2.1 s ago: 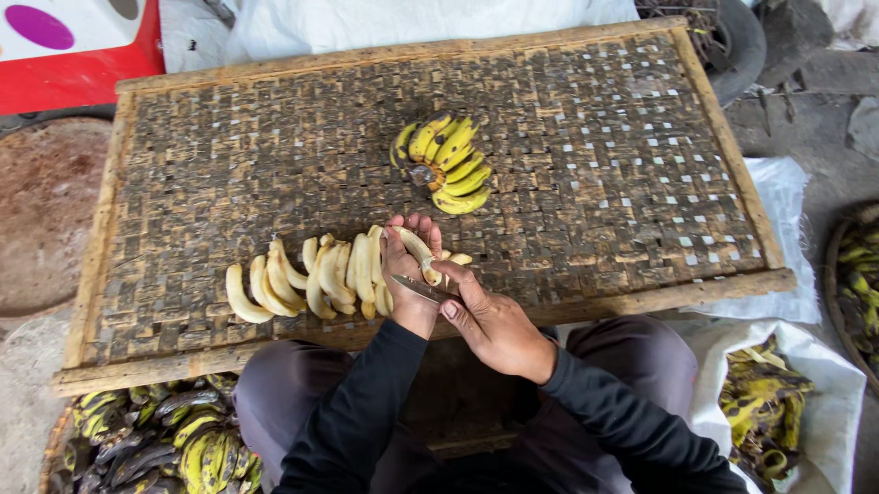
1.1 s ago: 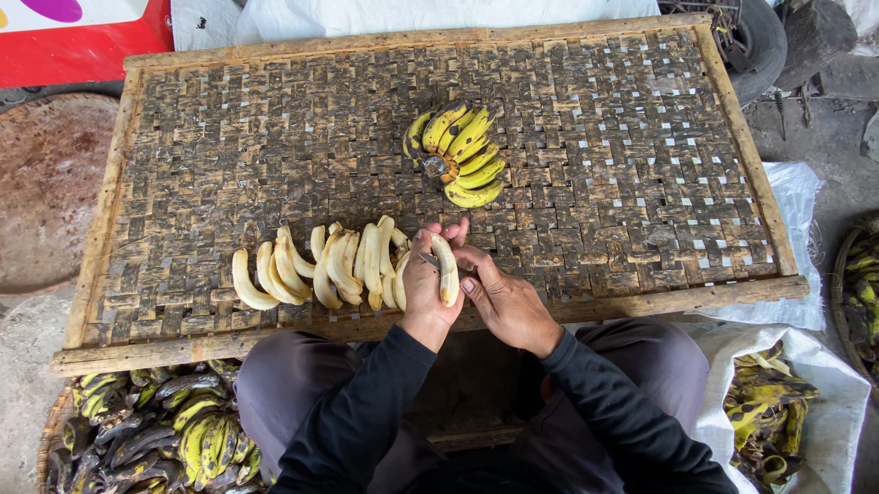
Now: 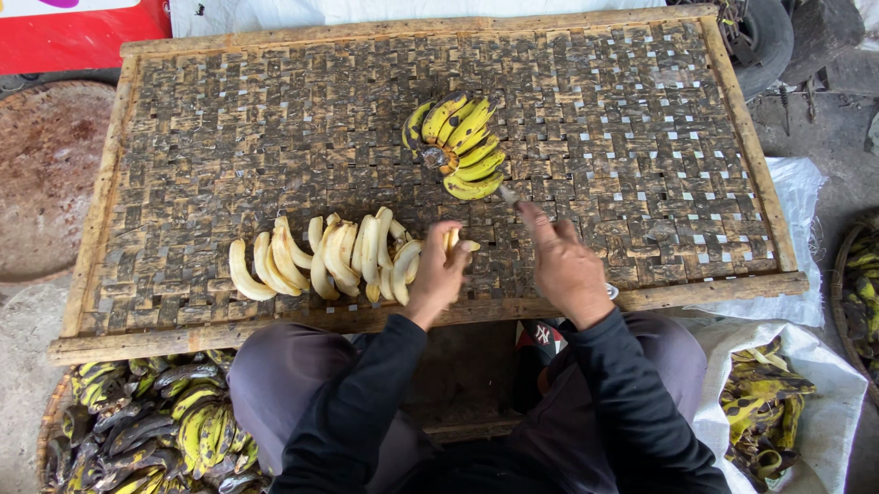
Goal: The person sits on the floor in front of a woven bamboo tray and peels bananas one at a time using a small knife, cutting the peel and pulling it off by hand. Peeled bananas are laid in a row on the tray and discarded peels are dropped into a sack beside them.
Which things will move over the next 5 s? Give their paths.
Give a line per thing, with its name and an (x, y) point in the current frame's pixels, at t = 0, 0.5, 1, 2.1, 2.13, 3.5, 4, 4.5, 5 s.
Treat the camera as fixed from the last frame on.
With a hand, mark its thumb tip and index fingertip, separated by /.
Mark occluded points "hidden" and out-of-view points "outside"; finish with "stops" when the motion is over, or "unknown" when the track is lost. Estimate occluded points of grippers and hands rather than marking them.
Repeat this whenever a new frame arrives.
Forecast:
small knife: (516, 203) (599, 177) (622, 139) (516, 166) (514, 167) (507, 172) (529, 185) (548, 181) (865, 195)
banana: (449, 243) hidden hidden hidden hidden (440, 205) (440, 205) (440, 205) hidden
banana: (438, 118) (438, 118) (475, 90) (492, 186) (492, 186) (479, 203) (479, 212) (494, 219) (482, 224)
banana peel: hidden hidden hidden hidden hidden hidden hidden (521, 177) (759, 192)
left hand: (465, 247)/(455, 231) (490, 168)/(481, 142) (523, 102)/(524, 66) (513, 184)/(508, 149) (512, 183)/(509, 148) (458, 166)/(481, 162) (458, 178)/(480, 168) (491, 181)/(497, 167) (489, 179)/(506, 171)
right hand: (549, 241)/(534, 199) (606, 204)/(615, 162) (631, 168)/(639, 134) (529, 180)/(538, 146) (529, 181)/(537, 148) (492, 205)/(514, 165) (508, 189)/(509, 187) (519, 189)/(533, 175) (800, 205)/(819, 199)

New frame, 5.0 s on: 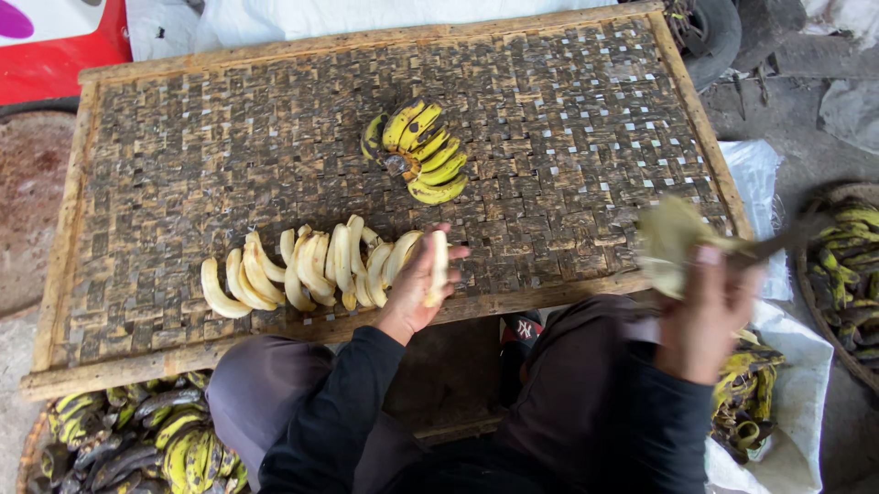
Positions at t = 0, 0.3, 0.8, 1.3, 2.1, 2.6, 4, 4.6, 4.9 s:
small knife: (762, 248) (827, 371) (636, 323) (409, 266) hidden hidden (371, 234) (381, 217) (426, 161)
banana: (435, 268) (408, 254) (399, 247) (382, 236) (374, 233) (379, 231) (378, 235) (392, 252) (378, 222)
left hand: (427, 239)/(445, 227) (392, 228)/(407, 221) (382, 221)/(391, 213) (355, 216)/(369, 207) (347, 215)/(359, 207) (349, 212)/(360, 205) (359, 214)/(370, 207) (372, 225)/(393, 213) (396, 225)/(387, 205)
right hand: (707, 258)/(726, 250) (795, 354)/(800, 371) (775, 354)/(829, 351) (425, 275)/(421, 252) (768, 358)/(794, 369) (638, 241)/(644, 208) (390, 243)/(378, 211) (409, 238)/(392, 211) (452, 183)/(426, 147)

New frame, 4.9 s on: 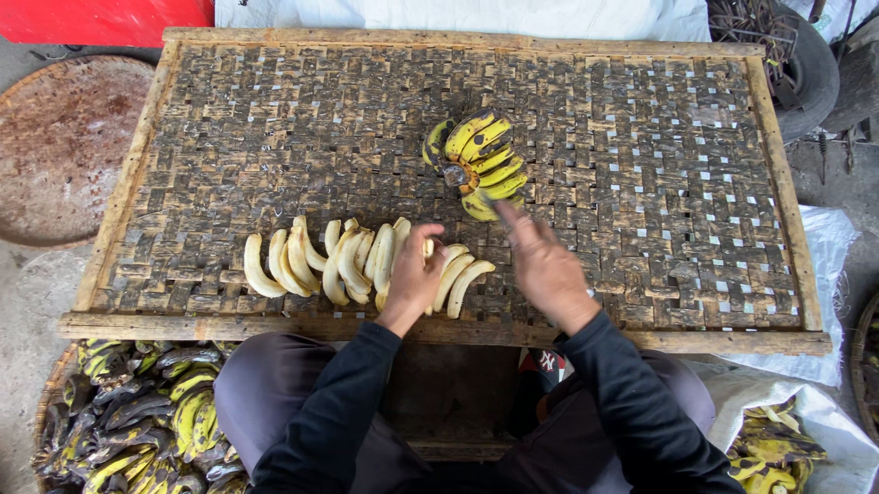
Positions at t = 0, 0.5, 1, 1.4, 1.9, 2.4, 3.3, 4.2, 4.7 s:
small knife: (494, 206) (612, 176) (612, 170) (538, 199) (478, 237) (473, 235) (545, 235) (524, 228) (527, 232)
banana: (427, 251) hidden hidden hidden (417, 228) stops
banana: (466, 136) (473, 133) (480, 131) (481, 159) (464, 235) (461, 241) (443, 228) (472, 237) (474, 257)
banana peel: hidden hidden hidden hidden hidden hidden (500, 212) (487, 287) (494, 241)
left hand: (444, 255)/(438, 233) (485, 133)/(463, 95) (473, 145)/(451, 117) (484, 191)/(461, 163) (475, 254)/(459, 212) (475, 259)/(458, 223) (470, 233)/(446, 199) (460, 238)/(486, 225) (467, 239)/(467, 224)
right hand: (515, 232)/(498, 194) (617, 192)/(629, 159) (621, 198)/(629, 163) (548, 215)/(557, 174) (490, 254)/(502, 220) (486, 250)/(497, 225) (558, 210)/(543, 227) (501, 238)/(495, 226) (503, 240)/(511, 243)

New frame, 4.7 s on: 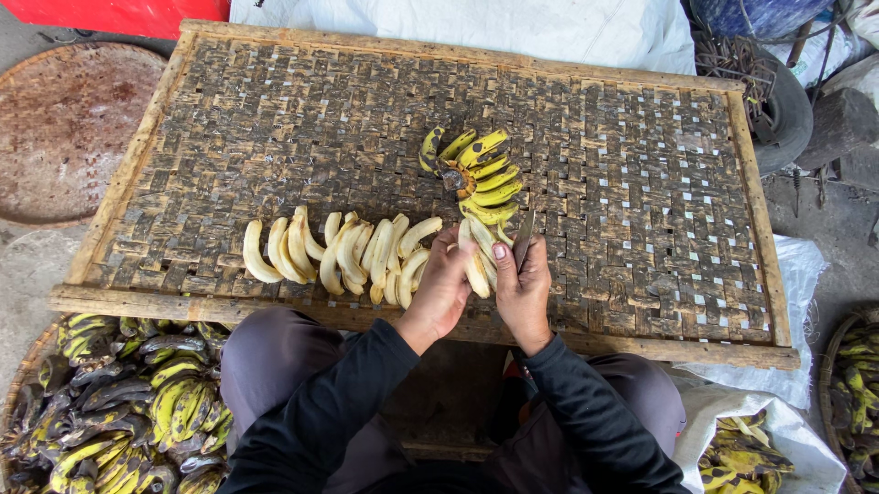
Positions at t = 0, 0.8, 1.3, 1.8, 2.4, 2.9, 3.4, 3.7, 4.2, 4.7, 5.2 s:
small knife: (523, 240) (800, 317) hidden hidden (401, 270) (415, 266) (423, 258) (426, 249) (426, 238) (607, 217) (723, 240)
banana: (472, 261) (440, 248) (414, 235) (412, 237) (399, 234) (415, 242) (428, 253) (438, 265) (438, 269) (430, 220) hidden
banana peel: (492, 247) (712, 288) hidden hidden hidden hidden hidden hidden hidden hidden hidden
left hand: (466, 243)/(467, 230) (446, 230)/(453, 215) (393, 203)/(405, 194) (389, 206)/(397, 195) (369, 206)/(384, 200) (387, 211)/(404, 206) (406, 221)/(425, 220) (423, 227)/(440, 232) (426, 236)/(440, 232) (429, 226)/(430, 212) (485, 152)/(470, 128)
right hand: (501, 246)/(508, 250) (774, 307)/(783, 306) (846, 448)/(861, 453) outside (414, 281)/(417, 241) (430, 279)/(432, 245) (439, 273)/(443, 242) (447, 269)/(452, 238) (449, 264)/(443, 236) (622, 187)/(622, 179) (731, 232)/(738, 230)

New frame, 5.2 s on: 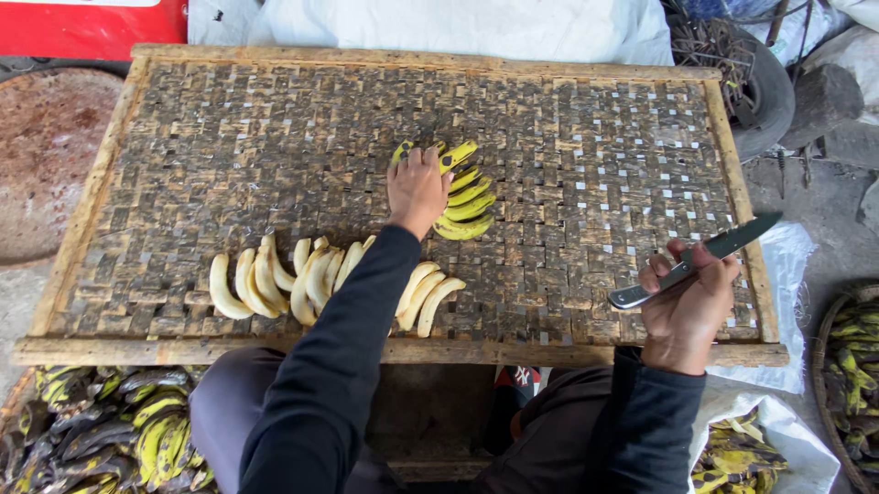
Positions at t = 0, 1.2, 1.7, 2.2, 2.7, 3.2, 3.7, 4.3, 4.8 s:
small knife: (695, 261) (486, 254) (453, 264) (451, 262) (480, 275) (496, 277) (485, 273) (683, 315) (593, 294)
banana: (455, 155) (458, 264) (437, 271) (444, 274) (450, 276) (455, 285) (427, 264) (377, 244) (400, 258)
banana peel strip: hidden hidden hidden hidden hidden hidden (452, 268) (640, 281) hidden
left hand: (450, 175)/(432, 151) (464, 279)/(447, 242) (448, 283)/(433, 249) (446, 287)/(438, 262) (451, 285)/(447, 253) (457, 296)/(455, 264) (422, 257)/(429, 240) (356, 233)/(371, 222) (374, 246)/(397, 235)
right hand: (702, 253)/(709, 250) (498, 271)/(489, 241) (466, 290)/(466, 255) (463, 283)/(468, 261) (490, 268)/(472, 267) (512, 263)/(488, 272) (497, 265)/(479, 262) (717, 329)/(683, 306) (770, 458)/(794, 468)

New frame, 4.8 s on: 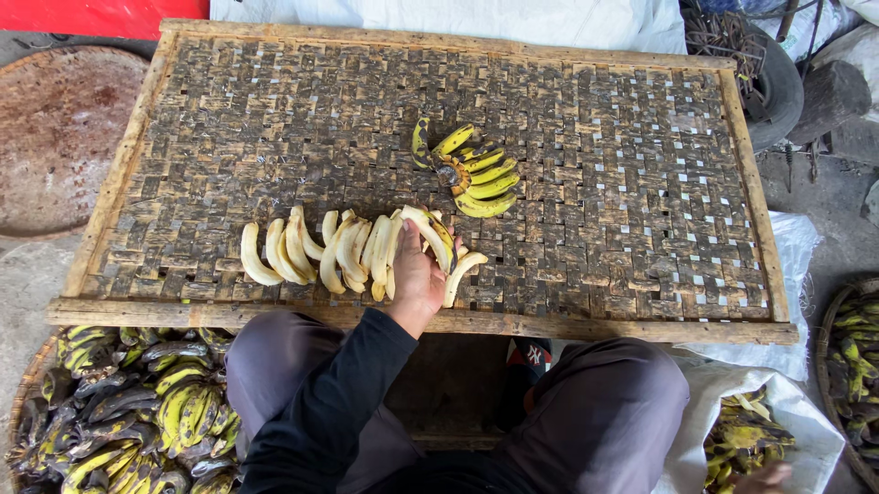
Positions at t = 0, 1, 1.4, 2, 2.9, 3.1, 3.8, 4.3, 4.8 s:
small knife: (624, 268) (486, 237) (507, 239) (577, 251) (823, 371) (741, 358) (446, 309) (444, 310) (446, 290)
banana: (431, 235) (453, 258) (468, 263) (479, 266) (457, 266) (450, 262) (441, 264) (442, 266) (449, 272)
left hand: (406, 222)/(426, 213) (434, 246)/(449, 237) (452, 241)/(464, 234) (493, 264)/(500, 236) (437, 225)/(454, 229) (427, 221)/(445, 225) (411, 224)/(429, 227) (411, 227)/(431, 228) (425, 231)/(444, 235)
right hand: (784, 435)/(807, 445) (469, 248)/(472, 242) (487, 251)/(480, 250) (564, 243)/(548, 243) (813, 400)/(806, 376) (567, 332)/(556, 293) (452, 324)/(457, 289) (455, 323)/(461, 290) (458, 308)/(464, 276)

